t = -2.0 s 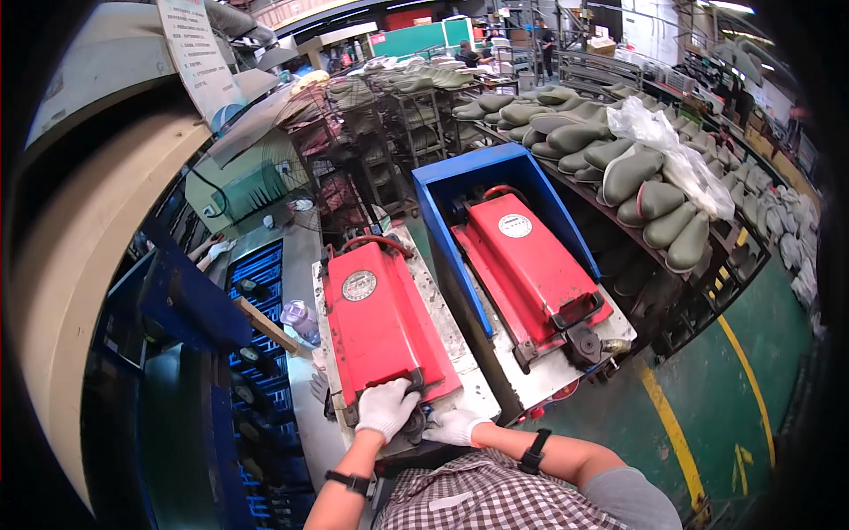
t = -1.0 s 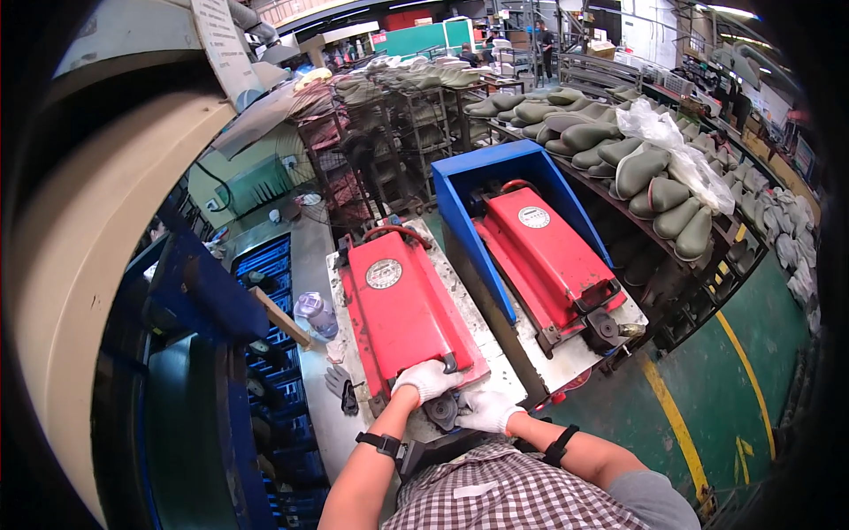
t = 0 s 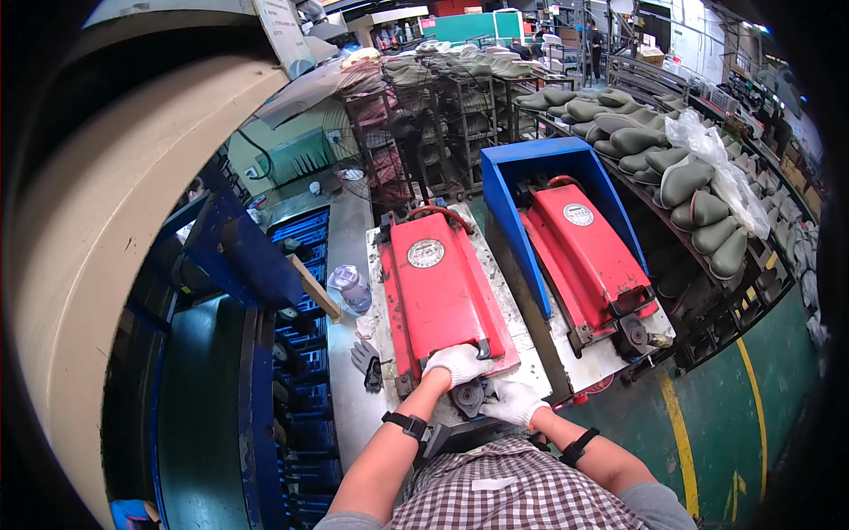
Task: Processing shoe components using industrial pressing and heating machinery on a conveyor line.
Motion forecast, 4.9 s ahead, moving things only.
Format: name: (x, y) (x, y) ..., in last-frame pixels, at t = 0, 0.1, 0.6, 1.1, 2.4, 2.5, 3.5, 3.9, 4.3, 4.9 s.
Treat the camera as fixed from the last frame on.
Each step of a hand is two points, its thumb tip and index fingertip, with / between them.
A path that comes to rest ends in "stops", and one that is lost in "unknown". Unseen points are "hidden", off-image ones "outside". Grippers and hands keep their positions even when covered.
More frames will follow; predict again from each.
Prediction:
red press lid with dull round label: (440, 294) (439, 294) (441, 294) (441, 294) (441, 294) (441, 294) (442, 292) (436, 284) (434, 225) (444, 223)
brass-handled cam latch: (479, 395) (479, 395) (480, 395) (482, 396) (482, 395) (481, 396) (470, 411) (461, 416) stops
black shoe on a last: hidden hidden hidden hidden hidden hidden hidden hidden (442, 293) (377, 373)
left hand: (495, 366)/(473, 365) (495, 365)/(473, 364) (496, 366)/(474, 365) (496, 365)/(475, 365) (496, 365)/(475, 364) (495, 365)/(476, 364) (494, 364)/(475, 365) (474, 323)/(461, 315) (419, 234)/(407, 192) (380, 395)/(394, 375)
right hand: (481, 410)/(489, 396) (480, 409)/(491, 397) (481, 409)/(491, 396) (481, 409)/(492, 395) (482, 409)/(491, 396) (482, 410)/(490, 396) (448, 437)/(467, 448) (471, 389)/(473, 387) (434, 347)/(440, 305) (430, 393)/(417, 363)

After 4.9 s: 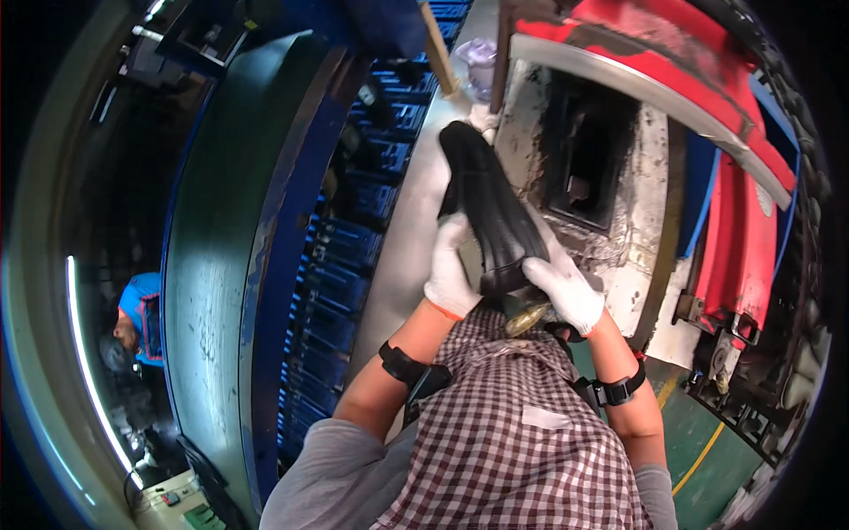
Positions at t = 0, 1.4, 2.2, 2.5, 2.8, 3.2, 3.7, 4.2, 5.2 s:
red press lid with dull round label: (663, 73) (663, 73) (663, 73) (663, 73) (663, 73) (663, 73) (626, 88) (639, 73) (584, 145)
brass-handled cam latch: (533, 315) (533, 315) (533, 315) (533, 315) (533, 315) (533, 315) (533, 315) (533, 315) (556, 312)
black shoe on a last: (488, 209) (335, 219) stops
black shoe on a last: hidden hidden (283, 312) (323, 320) (411, 281) (599, 168) (610, 162) (621, 174) hidden
left hand: (463, 223)/(491, 204) (381, 298)/(365, 291) (271, 310)/(282, 307) (313, 325)/(322, 320) (380, 309)/(414, 288) (482, 205)/(453, 145) (686, 80)/outside (709, 52)/(689, 22) (586, 255)/(570, 236)
right hand: (528, 260)/(529, 207) (555, 269)/(556, 256) (571, 265)/(570, 258) (563, 274)/(564, 262) (505, 292)/(506, 260) (567, 183)/(603, 152) (563, 172)/(596, 150) (603, 324)/(606, 311) (529, 306)/(511, 306)

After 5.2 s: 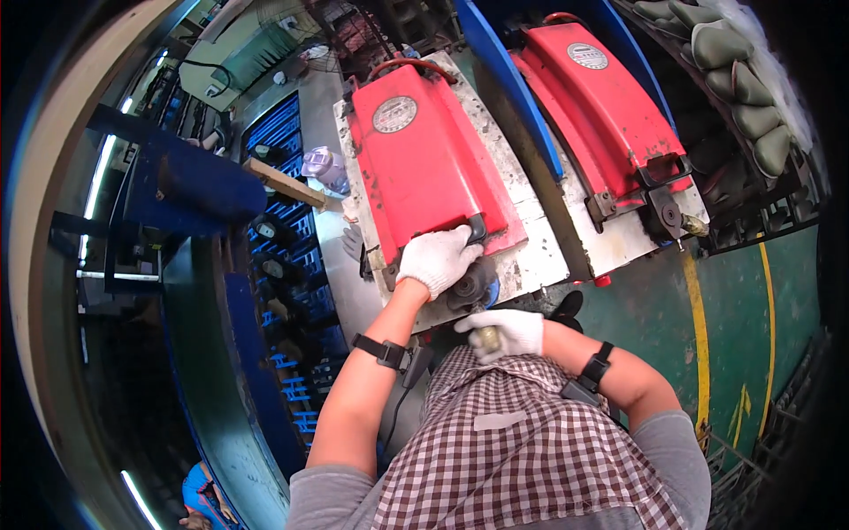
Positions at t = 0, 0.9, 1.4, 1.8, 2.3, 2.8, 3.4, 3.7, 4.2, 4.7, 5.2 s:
red press lid with white round label: (604, 113) (577, 120) (611, 83) (590, 12) stops
brass-handled cam latch: (478, 311) (460, 297) (460, 297) (460, 297) (460, 297) (480, 293) (499, 292) (488, 297) (490, 301) (489, 292) (506, 285)
brass-handled cam latch: (678, 219) (653, 243) (658, 239) stops
black shoe on a last: hidden hidden hidden (622, 117) (468, 176) (347, 384) (291, 370) stops
left hand: (479, 248)/(459, 244) (608, 238)/(617, 216) (650, 116)/(663, 84) (582, 13)/outside (483, 283)/(472, 242) (359, 394)/(357, 390) (308, 377)/(286, 380) (328, 348)/(303, 348) (481, 257)/(471, 253) (491, 249)/(469, 252) (479, 257)/(474, 241)
right hand: (472, 319)/(461, 330) (650, 296)/(654, 271) (605, 163)/(614, 128) (637, 137)/(615, 141) (532, 249)/(488, 217) (511, 314)/(478, 286) (524, 303)/(499, 282) (511, 310)/(486, 287) (496, 315)/(507, 297) (496, 303)/(507, 290) (507, 296)/(508, 270)

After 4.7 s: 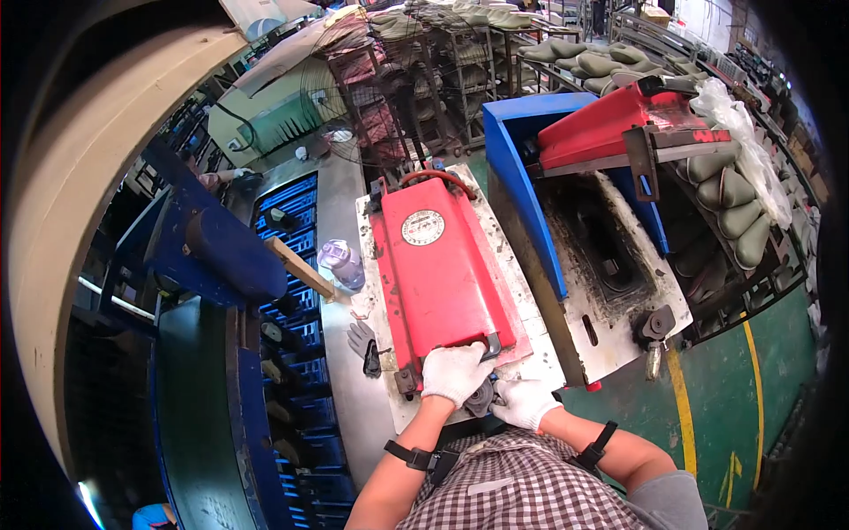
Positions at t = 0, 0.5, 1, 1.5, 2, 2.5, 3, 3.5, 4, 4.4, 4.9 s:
red press lid with dull round label: (440, 272) (442, 280) (447, 290) stops
brass-handled cam latch: (488, 397) (505, 393) (498, 385) (497, 387) (498, 388) (492, 391) (491, 393) (492, 393) (495, 387) (501, 387) (504, 385)
left hand: (494, 361)/(474, 363) (485, 370)/(482, 356) (353, 479)/(330, 481) (371, 479)/(351, 479) (383, 475)/(352, 476) (381, 477)/(351, 476) (381, 475)/(352, 475) (381, 476)/(355, 480) (401, 497)/(355, 483) stops
right hand: (493, 407)/(505, 396) (504, 402)/(506, 379) (504, 397)/(509, 384) (506, 396)/(511, 384) (503, 399)/(509, 385) (498, 402)/(508, 390) (498, 403)/(507, 391) (500, 403)/(508, 390) (504, 399)/(510, 385) (507, 397)/(512, 383) (510, 395)/(516, 381)

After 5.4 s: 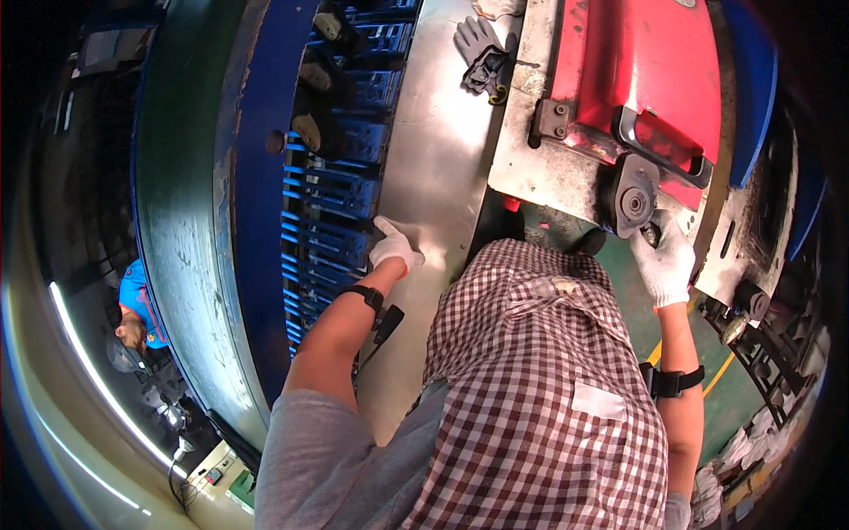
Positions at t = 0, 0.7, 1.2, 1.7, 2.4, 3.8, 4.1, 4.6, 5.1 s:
brass-handled cam latch: (639, 213) (642, 212) (642, 211) (653, 219) (646, 216) (744, 269) stops
black shoe on a last: hidden hidden (303, 253) (300, 257) (345, 264) (786, 163) (786, 191) hidden hidden
left hand: (420, 260)/(371, 219) (420, 254)/(369, 211) (364, 233)/(350, 233) (320, 248)/(318, 244) (328, 274)/(340, 257) unknown
right hand: (636, 229)/(648, 218) (634, 224)/(649, 218) (635, 225)/(647, 214) (653, 242)/(659, 228) (638, 235)/(646, 225) (768, 186)/(784, 168) (793, 238)/(796, 228) (716, 328)/(710, 311) (754, 335)/(753, 322)

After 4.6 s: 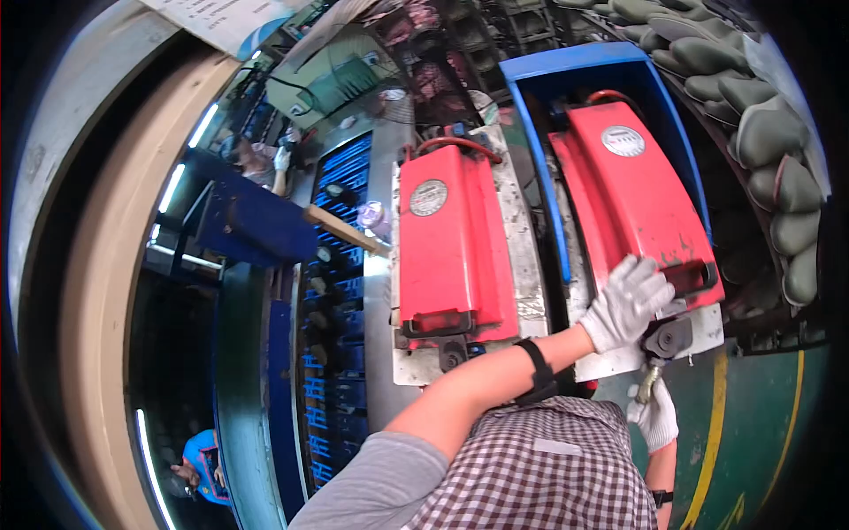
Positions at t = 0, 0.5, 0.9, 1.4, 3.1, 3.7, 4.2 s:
brass-handled cam latch: (455, 356) (455, 356) (455, 356) (455, 356) (499, 370) (483, 363) (485, 363)
brass-handled cam latch: (661, 355) (682, 337) stops
left hand: (652, 306)/(664, 291) (643, 314)/(656, 302) (597, 322)/(587, 320) (559, 335)/(568, 313) (484, 332)/(473, 323) (496, 335)/(479, 329) (498, 335)/(481, 328)
right hand: (661, 378)/(649, 369) (719, 340)/(714, 330) (569, 343)/(566, 329) (522, 362)/(507, 347) (514, 371)/(513, 364) (484, 379)/(502, 371) (487, 377)/(504, 369)

